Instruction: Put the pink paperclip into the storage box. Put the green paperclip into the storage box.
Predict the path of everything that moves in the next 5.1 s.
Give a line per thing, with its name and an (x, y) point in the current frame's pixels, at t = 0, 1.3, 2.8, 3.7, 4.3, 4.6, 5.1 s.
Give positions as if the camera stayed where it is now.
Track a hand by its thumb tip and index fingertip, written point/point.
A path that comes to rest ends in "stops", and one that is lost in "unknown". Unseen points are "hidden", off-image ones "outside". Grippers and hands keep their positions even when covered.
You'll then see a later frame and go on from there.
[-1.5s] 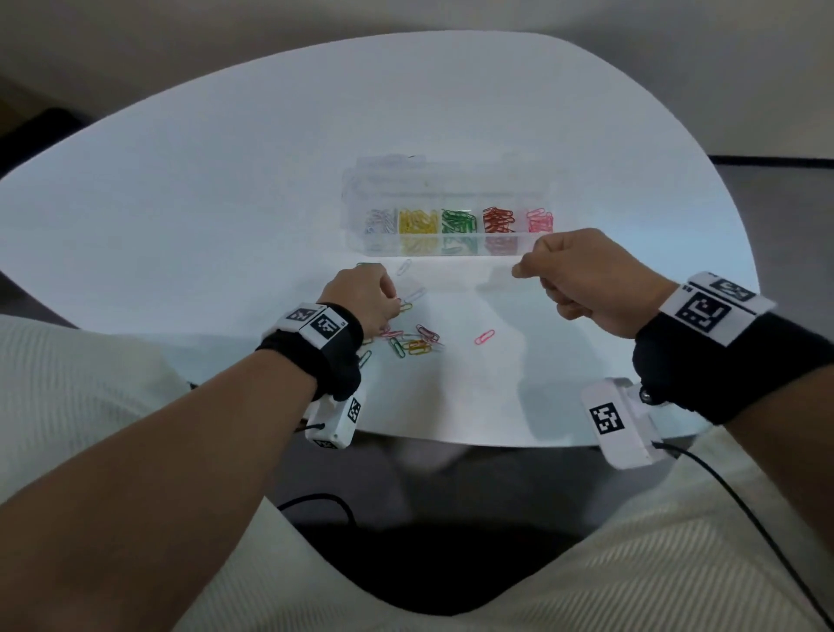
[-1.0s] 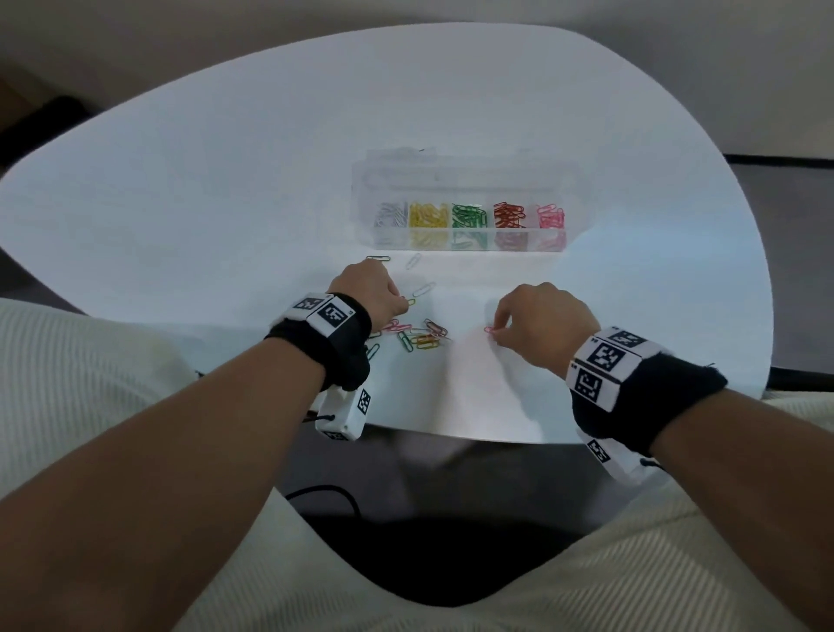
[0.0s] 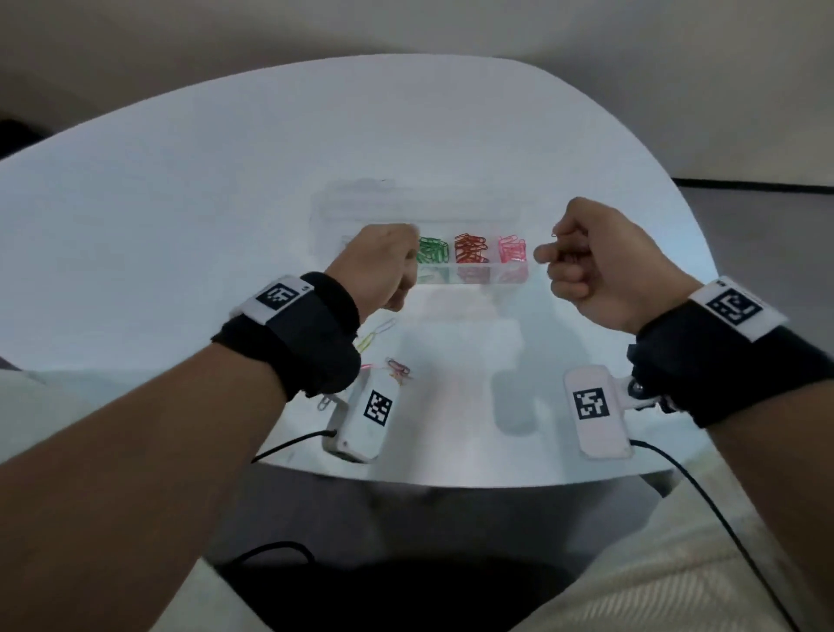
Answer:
left hand: (406, 249)/(392, 255) (545, 185)/(542, 215) (339, 400)/(325, 380) (314, 350)/(315, 362) (332, 392)/(316, 379) (326, 380)/(299, 382) (282, 339)/(298, 340)
right hand: (555, 236)/(579, 241) (591, 151)/(560, 183) (374, 408)/(363, 398) (403, 361)/(397, 376) (345, 315)/(330, 312) (352, 317)/(341, 300) (372, 348)/(390, 341)

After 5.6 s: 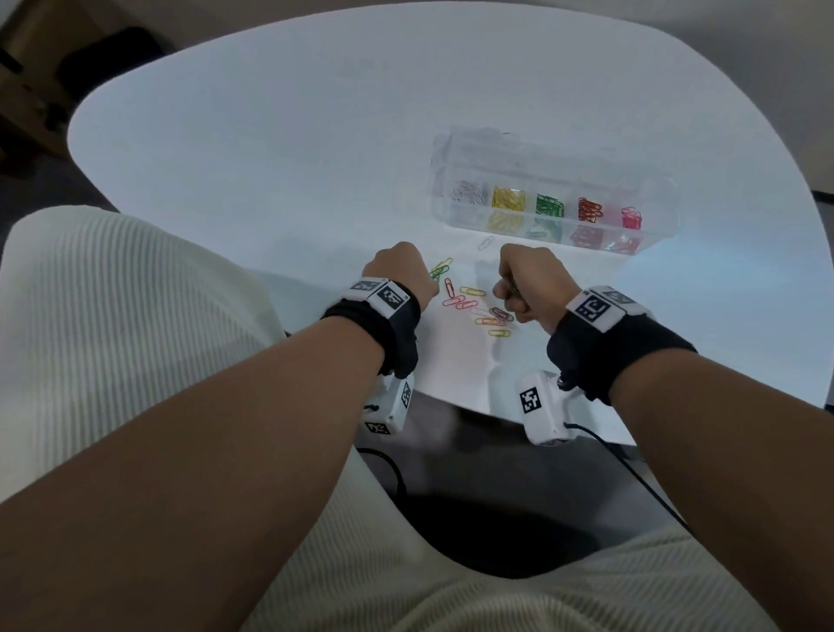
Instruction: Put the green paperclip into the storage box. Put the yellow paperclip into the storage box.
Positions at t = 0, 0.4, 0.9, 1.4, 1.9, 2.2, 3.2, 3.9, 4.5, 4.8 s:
green paperclip: (439, 271) (432, 271) (457, 268) (580, 271) (545, 289) (544, 277) hidden hidden hidden hidden
yellow paperclip: (443, 263) (478, 271) (527, 282) (585, 295) (542, 301) (542, 281) hidden (539, 281) (536, 321) hidden
left hand: (433, 285)/(422, 282) (443, 288)/(422, 281) (436, 291)/(414, 287) (461, 291)/(461, 295) (477, 268)/(473, 271) (472, 269)/(468, 263) (555, 159)/(562, 167) (539, 247)/(543, 254) (488, 334)/(500, 343) (496, 333)/(510, 329)
right hand: (506, 275)/(512, 276) (444, 266)/(433, 266) (465, 269)/(460, 271) (581, 273)/(591, 289) (559, 273)/(560, 298) (559, 273)/(600, 290) (596, 145)/(576, 176) (575, 275)/(543, 268) (565, 327)/(546, 326) (537, 326)/(526, 332)

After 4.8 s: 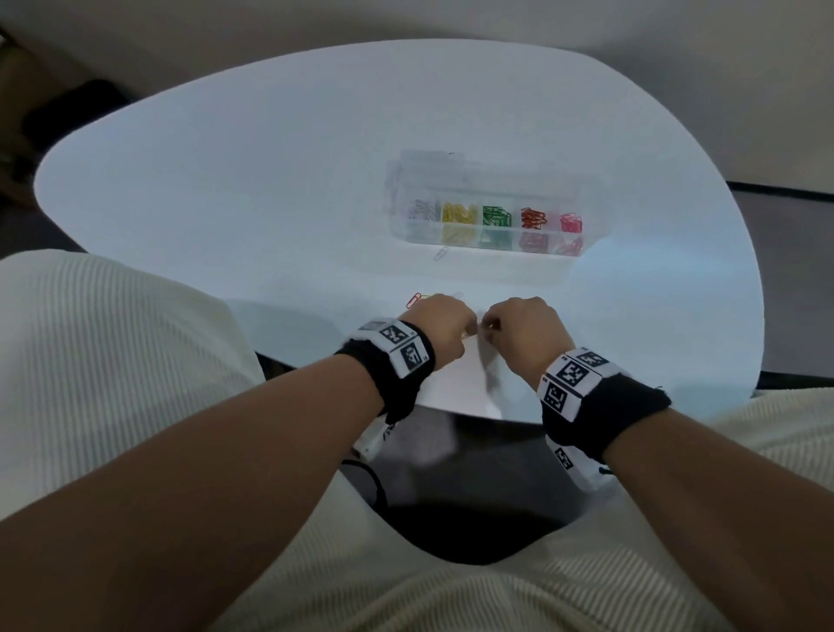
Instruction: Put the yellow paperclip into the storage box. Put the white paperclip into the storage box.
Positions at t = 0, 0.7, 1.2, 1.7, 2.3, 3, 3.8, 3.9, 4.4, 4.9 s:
left hand: (456, 336)/(470, 331) (426, 296)/(431, 293) (430, 298)/(428, 296) (421, 258)/(420, 275) (436, 172)/(435, 192) (489, 182)/(493, 172) (452, 297)/(462, 294) (454, 296)/(464, 289) (422, 251)/(422, 272) (443, 260)/(443, 259)
right hand: (493, 325)/(485, 333) (457, 308)/(449, 315) (463, 319)/(460, 318) (501, 278)/(500, 289) (482, 189)/(478, 195) (551, 201)/(537, 189) (499, 315)/(504, 300) (503, 319)/(510, 304) (505, 318)/(499, 311) (496, 333)/(486, 327)

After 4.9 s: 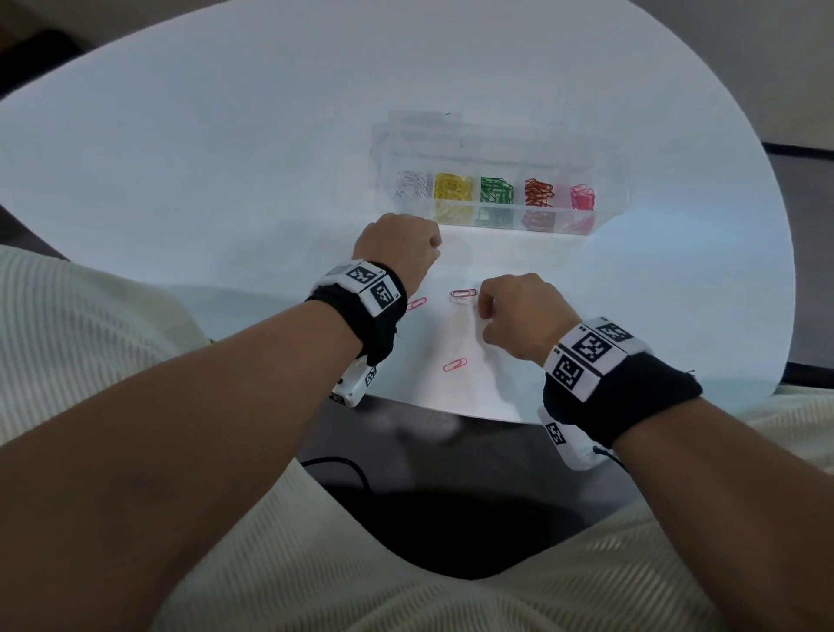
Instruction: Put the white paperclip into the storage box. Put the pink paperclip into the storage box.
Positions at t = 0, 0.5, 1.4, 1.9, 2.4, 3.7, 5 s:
white paperclip: hidden hidden hidden (445, 182) (465, 191) hidden hidden
white paperclip: hidden hidden hidden (516, 230) (543, 247) hidden hidden
white paperclip: (463, 302) (463, 302) (488, 267) (506, 243) (542, 257) hidden hidden
left hand: (435, 242)/(436, 239) (433, 243)/(425, 247) (436, 185)/(438, 218) (432, 176)/(460, 179) (472, 160)/(485, 186) (406, 207)/(410, 213) (406, 280)/(405, 271)
right hand: (494, 324)/(483, 317) (512, 289)/(503, 305) (494, 284)/(507, 307) (506, 202)/(479, 217) (535, 201)/(516, 230) (529, 136)/(491, 166) (466, 197)/(476, 176)

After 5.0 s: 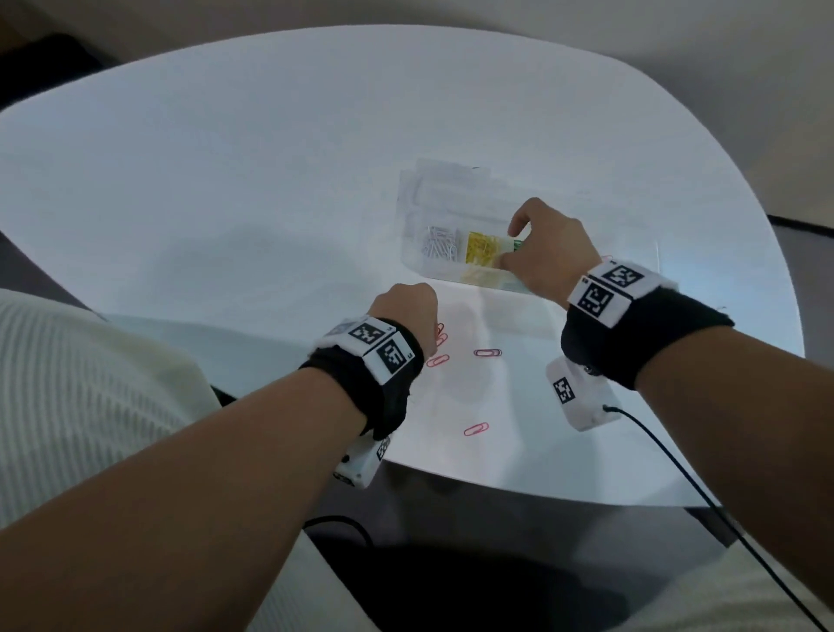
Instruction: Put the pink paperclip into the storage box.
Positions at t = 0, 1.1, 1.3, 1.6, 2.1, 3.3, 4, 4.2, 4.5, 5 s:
clear plastic storage box: (525, 244) (543, 266) stops
pink paperclip: (476, 429) (476, 429) (476, 429) (476, 429) (476, 429) (476, 429) (476, 429) (476, 429) (473, 430) (553, 379)
pink paperclip: (487, 352) (487, 352) (487, 352) (487, 352) (487, 352) (489, 351) (544, 388) (558, 380) (579, 367) (615, 345)
pink paperclip: (438, 360) (438, 360) (438, 360) (438, 360) (438, 360) (438, 360) (438, 360) (438, 360) (455, 346) hidden
left hand: (429, 335)/(427, 324) (423, 282)/(423, 259) (423, 284)/(424, 260) (424, 281)/(425, 258) (426, 281)/(424, 259) (435, 365)/(449, 363) (434, 317)/(440, 319) (413, 293)/(423, 307) (451, 331)/(444, 327) (445, 343)/(442, 343)
right hand: (496, 257)/(508, 236) (527, 282)/(531, 276) (527, 284)/(531, 278) (527, 282)/(528, 278) (538, 280)/(534, 273) (494, 359)/(496, 362) (535, 379)/(529, 373) (486, 400)/(495, 408) (473, 431)/(482, 430) (527, 383)/(550, 391)

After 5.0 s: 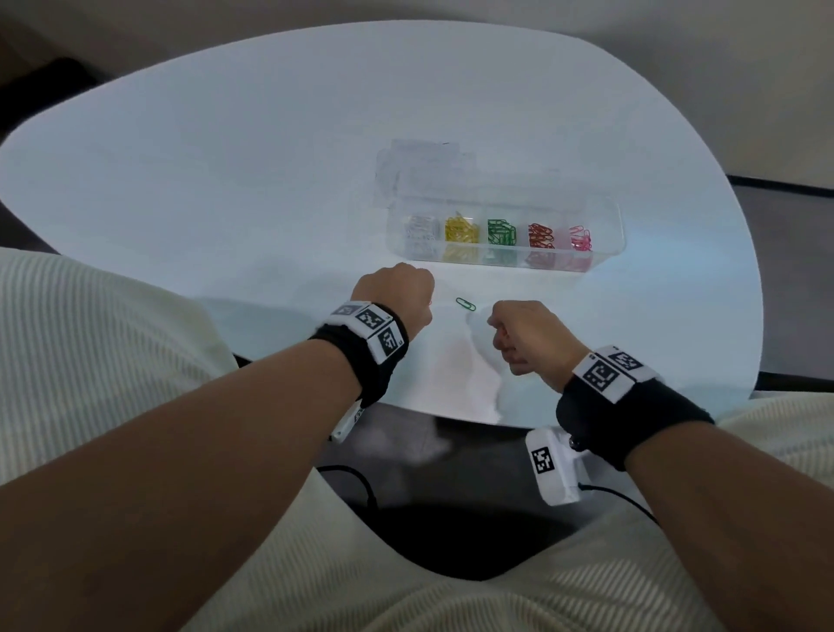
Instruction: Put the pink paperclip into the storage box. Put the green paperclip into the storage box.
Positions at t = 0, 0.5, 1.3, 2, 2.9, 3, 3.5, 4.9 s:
pink paperclip: (518, 319) (594, 256) hidden hidden hidden hidden hidden hidden
pink paperclip: (569, 280) (602, 256) hidden hidden hidden hidden hidden hidden
green paperclip: (465, 304) (465, 304) (465, 304) (465, 304) (477, 316) hidden hidden hidden
red paperclip: (414, 284) (414, 284) (414, 284) (414, 284) (455, 273) (460, 272) (489, 264) hidden
left hand: (422, 298)/(421, 299) (455, 276)/(451, 276) (625, 165)/(624, 206) (428, 227)/(427, 244) (425, 308)/(428, 303) (427, 313)/(429, 308) (476, 267)/(482, 260) (413, 84)/(440, 113)
right hand: (495, 324)/(513, 326) (600, 219)/(571, 225) (688, 115)/(663, 136) (506, 263)/(500, 265) (470, 324)/(472, 322) (497, 284)/(491, 280) (532, 251)/(515, 230) (706, 113)/(652, 148)

